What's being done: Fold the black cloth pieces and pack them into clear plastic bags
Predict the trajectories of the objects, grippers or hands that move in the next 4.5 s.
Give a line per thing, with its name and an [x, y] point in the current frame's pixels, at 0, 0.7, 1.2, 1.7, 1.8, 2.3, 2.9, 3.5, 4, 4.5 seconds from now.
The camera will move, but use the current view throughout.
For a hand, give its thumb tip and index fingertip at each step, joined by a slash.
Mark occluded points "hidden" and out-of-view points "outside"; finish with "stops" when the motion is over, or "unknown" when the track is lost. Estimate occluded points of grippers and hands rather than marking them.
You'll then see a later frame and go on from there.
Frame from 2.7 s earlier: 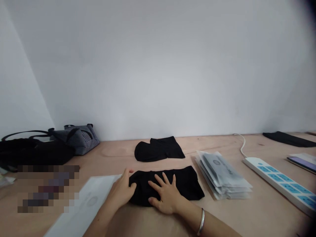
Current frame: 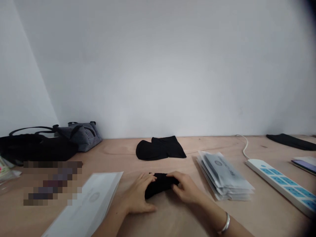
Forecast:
black cloth piece: [161, 184] [164, 191] [168, 186] [173, 184] [173, 184] [174, 180] [171, 186] [170, 191] [166, 211] [167, 208]
frosted plastic zip bag: [90, 201] [90, 201] [90, 201] [94, 201] [95, 201] [147, 195] [147, 195] [144, 192] [149, 186] [148, 186]
left hand: [156, 207]/[157, 182] [161, 190]/[163, 175] [148, 181]/[147, 173] unknown
right hand: [175, 187]/[167, 177] [167, 200]/[163, 178] [167, 192]/[173, 178] [169, 196]/[169, 177] [169, 201]/[168, 177] [172, 190]/[168, 174] [168, 192]/[163, 182] [160, 190]/[159, 175] [168, 217]/[166, 191] [177, 223]/[163, 183]

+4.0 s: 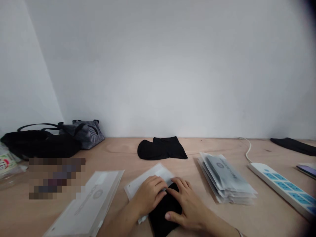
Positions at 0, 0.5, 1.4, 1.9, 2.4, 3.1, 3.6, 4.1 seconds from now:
black cloth piece: [165, 211] [167, 208] [165, 199] [164, 193] [164, 189] [162, 183] [163, 183] [164, 185]
frosted plastic zip bag: [150, 186] [149, 185] [160, 179] [160, 181] [162, 183] stops
left hand: [166, 194]/[169, 192] [164, 207]/[170, 192] [162, 200]/[168, 188] [157, 196]/[166, 185] [151, 192]/[159, 184] [135, 199]/[146, 190] [137, 193]/[135, 200] [152, 201]/[157, 184]
right hand: [168, 217]/[167, 191] [177, 224]/[163, 184] [168, 206]/[167, 184] [175, 197]/[168, 186] [178, 190]/[173, 191] [153, 203]/[152, 194] [152, 200]/[152, 199] [181, 208]/[176, 187]

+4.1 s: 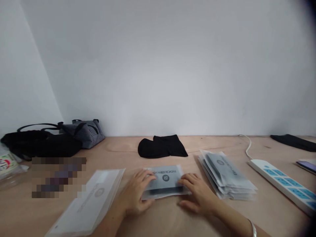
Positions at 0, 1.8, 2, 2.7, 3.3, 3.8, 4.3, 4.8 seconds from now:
black cloth piece: [164, 183] [226, 165] stops
black cloth piece: [162, 147] [162, 147] [162, 146] [161, 185] [160, 192] [161, 194] [160, 200] [160, 179]
frosted plastic zip bag: [164, 182] [226, 164] stops
left hand: [153, 198]/[158, 182] [158, 176]/[155, 168] [158, 167]/[156, 160] [144, 216]/[137, 224] [156, 197]/[151, 180] [136, 228]/[141, 216] [123, 219]/[130, 225] [137, 168]/[141, 171]
right hand: [182, 205]/[176, 185] [174, 168]/[174, 161] [168, 166]/[171, 158] [184, 217]/[177, 202] [174, 199]/[172, 178] [194, 235]/[192, 216] [210, 223]/[195, 218] [183, 166]/[177, 163]

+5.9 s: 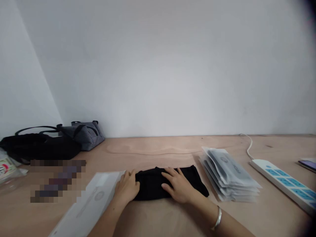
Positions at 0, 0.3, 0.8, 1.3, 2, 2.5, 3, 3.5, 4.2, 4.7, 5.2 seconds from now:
black cloth piece: [160, 184] [164, 184] [169, 181] [173, 181] [172, 182] [163, 181] [162, 182] [163, 182] [165, 191] [163, 190] [170, 187]
left hand: [136, 181]/[136, 170] [132, 187]/[134, 177] [157, 177]/[160, 170] [159, 185]/[161, 171] [145, 181]/[141, 173] [144, 182]/[141, 173] [152, 178]/[154, 167] [158, 188]/[161, 178] [155, 174]/[156, 172] [154, 182]/[153, 170] [119, 188]/[115, 192]
right hand: [163, 186]/[161, 174] [153, 194]/[154, 176] [175, 177]/[172, 169] [188, 178]/[191, 165] [189, 180]/[191, 171] [160, 167]/[158, 164] [169, 195]/[160, 172] [176, 194]/[165, 182] [181, 183]/[172, 174] [168, 199]/[164, 181] [168, 209]/[165, 178]

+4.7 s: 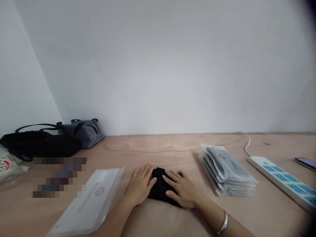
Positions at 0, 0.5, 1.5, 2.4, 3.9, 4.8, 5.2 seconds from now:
black cloth piece: [162, 186] [169, 182] [171, 183] [163, 200] [160, 186] [159, 176] [159, 175]
frosted plastic zip bag: [93, 197] [95, 198] [147, 189] [153, 175] [156, 174] [159, 175] [159, 174]
left hand: [154, 178]/[153, 167] [119, 184]/[115, 188] [159, 177]/[160, 183] [163, 183]/[164, 184] [153, 188]/[162, 186] [134, 191]/[141, 188] [137, 189]/[140, 195]
right hand: [167, 194]/[163, 177] [167, 203]/[164, 174] [169, 185]/[163, 177] [170, 196]/[169, 182] [175, 188]/[167, 184] [146, 197]/[147, 189] [147, 193]/[149, 194]

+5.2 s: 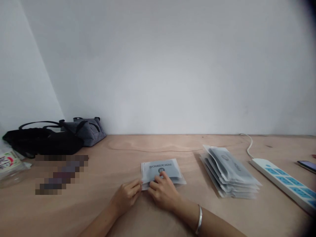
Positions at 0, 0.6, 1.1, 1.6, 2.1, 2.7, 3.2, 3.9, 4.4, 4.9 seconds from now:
black cloth piece: [162, 174] [166, 179] [163, 177] [166, 166] [224, 160] [226, 160] [226, 160] [221, 158] [148, 185] [142, 190]
frosted plastic zip bag: [162, 174] [166, 178] [163, 176] [165, 165] [224, 159] [226, 159] [226, 159] [221, 158] [148, 186] [142, 191]
left hand: [140, 188]/[142, 194] [147, 197]/[153, 182] [163, 189]/[161, 170] [142, 166]/[141, 159] [152, 172]/[152, 165] [155, 180]/[152, 169] unknown
right hand: [150, 192]/[151, 194] [188, 193]/[184, 185] [170, 199]/[163, 176] [187, 177]/[169, 165] [210, 158]/[210, 153] [168, 180]/[171, 166] [169, 179]/[171, 167] [211, 153]/[208, 149] [166, 179]/[157, 171] [166, 164]/[166, 166]

